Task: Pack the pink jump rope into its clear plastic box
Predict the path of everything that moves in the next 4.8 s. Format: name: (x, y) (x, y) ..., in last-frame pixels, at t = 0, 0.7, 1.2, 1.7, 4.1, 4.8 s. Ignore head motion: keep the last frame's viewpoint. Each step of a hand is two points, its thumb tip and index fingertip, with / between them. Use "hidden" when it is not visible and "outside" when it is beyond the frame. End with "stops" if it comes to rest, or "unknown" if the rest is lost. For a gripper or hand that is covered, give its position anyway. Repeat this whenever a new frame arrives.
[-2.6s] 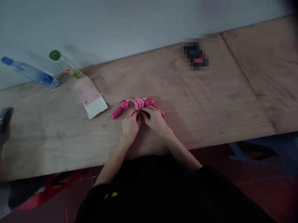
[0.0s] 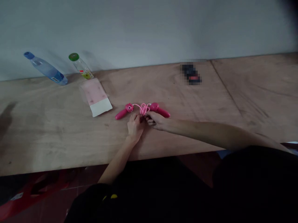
left hand: (142, 117)/(143, 118) (142, 117)/(142, 118) (141, 115)/(138, 118) (129, 119)/(128, 114) (129, 126)/(128, 121) (140, 130)/(142, 123)
right hand: (141, 111)/(146, 118) (142, 115)/(145, 118) (144, 112)/(146, 119) (155, 121)/(151, 121) unknown

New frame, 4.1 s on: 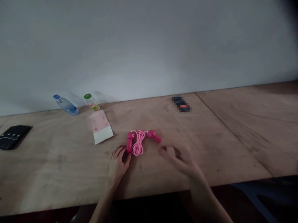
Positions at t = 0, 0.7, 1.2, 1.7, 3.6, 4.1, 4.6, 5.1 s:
pink jump rope: (139, 141) (143, 138) (140, 139) (140, 138) (130, 134) (133, 135) (134, 133) (125, 134)
clear plastic box with pink card: (100, 126) (100, 126) (100, 126) (109, 128) (117, 131) (119, 133) (123, 135) (125, 134)
left hand: (129, 153)/(127, 148) (140, 158)/(141, 150) (93, 130)/(86, 124) (105, 134)/(101, 129) (106, 137)/(100, 133) (109, 131)/(106, 126) (115, 140)/(109, 132) (119, 141)/(113, 131)

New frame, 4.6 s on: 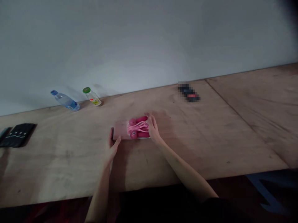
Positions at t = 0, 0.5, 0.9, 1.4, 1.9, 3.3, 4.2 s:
pink jump rope: (138, 128) (129, 128) (129, 128) (135, 123) stops
clear plastic box with pink card: (127, 129) (129, 128) (130, 128) (136, 127) stops
left hand: (119, 135)/(113, 127) (124, 136)/(116, 126) (123, 132)/(117, 124) (123, 117)/(121, 111) (135, 141)/(129, 124) (133, 140)/(132, 138) (133, 141)/(128, 134)
right hand: (149, 117)/(145, 113) (137, 119)/(139, 110) (136, 121)/(138, 110) (153, 130)/(149, 122) (146, 137)/(143, 134) (147, 138)/(146, 130) (146, 134)/(147, 133)

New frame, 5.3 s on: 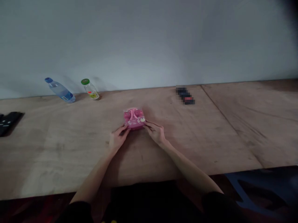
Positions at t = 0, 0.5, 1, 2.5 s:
pink jump rope: (134, 116) (138, 118) (139, 119) (137, 92)
clear plastic box with pink card: (135, 119) (139, 122) (139, 121) (137, 95)
right hand: (144, 126)/(142, 123) (148, 121)/(147, 117) (148, 131)/(145, 127) (145, 104)/(143, 98)

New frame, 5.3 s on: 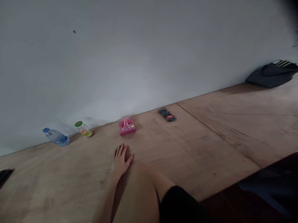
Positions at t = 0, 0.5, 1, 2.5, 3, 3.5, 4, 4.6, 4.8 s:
pink jump rope: (126, 125) (126, 125) (127, 125) (134, 149) (134, 149) (133, 150) (130, 167) (130, 166) (122, 173)
clear plastic box with pink card: (127, 127) (127, 127) (127, 126) (136, 154) (135, 155) (134, 155) (130, 167) (130, 166) (122, 173)
left hand: (130, 156)/(127, 146) (129, 151)/(125, 143) (126, 135)/(121, 131) (136, 178)/(136, 176) (134, 168)/(126, 154) (126, 142)/(124, 138) (124, 174)/(116, 168) (138, 181)/(130, 153) (129, 187)/(123, 158)

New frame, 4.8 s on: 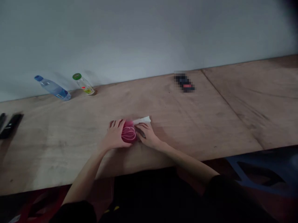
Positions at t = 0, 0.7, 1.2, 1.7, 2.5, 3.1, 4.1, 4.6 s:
pink jump rope: (126, 132) (109, 138) (110, 138) (109, 139) (119, 135) (146, 129) (139, 117) (137, 118)
clear plastic box with pink card: (126, 132) (110, 138) (110, 138) (110, 138) (109, 139) (112, 129) (101, 112) (101, 112)
left hand: (131, 143)/(128, 120) (124, 144)/(108, 130) (127, 145)/(111, 136) (127, 145)/(112, 136) (128, 145)/(112, 136) (122, 138)/(112, 125) (131, 119)/(131, 115) (132, 120)/(132, 118)
right hand: (137, 132)/(133, 127) (123, 146)/(115, 141) (123, 146)/(117, 140) (122, 146)/(115, 139) (130, 144)/(127, 140) (153, 140)/(152, 136) (135, 132)/(136, 124) (142, 118)/(140, 117)

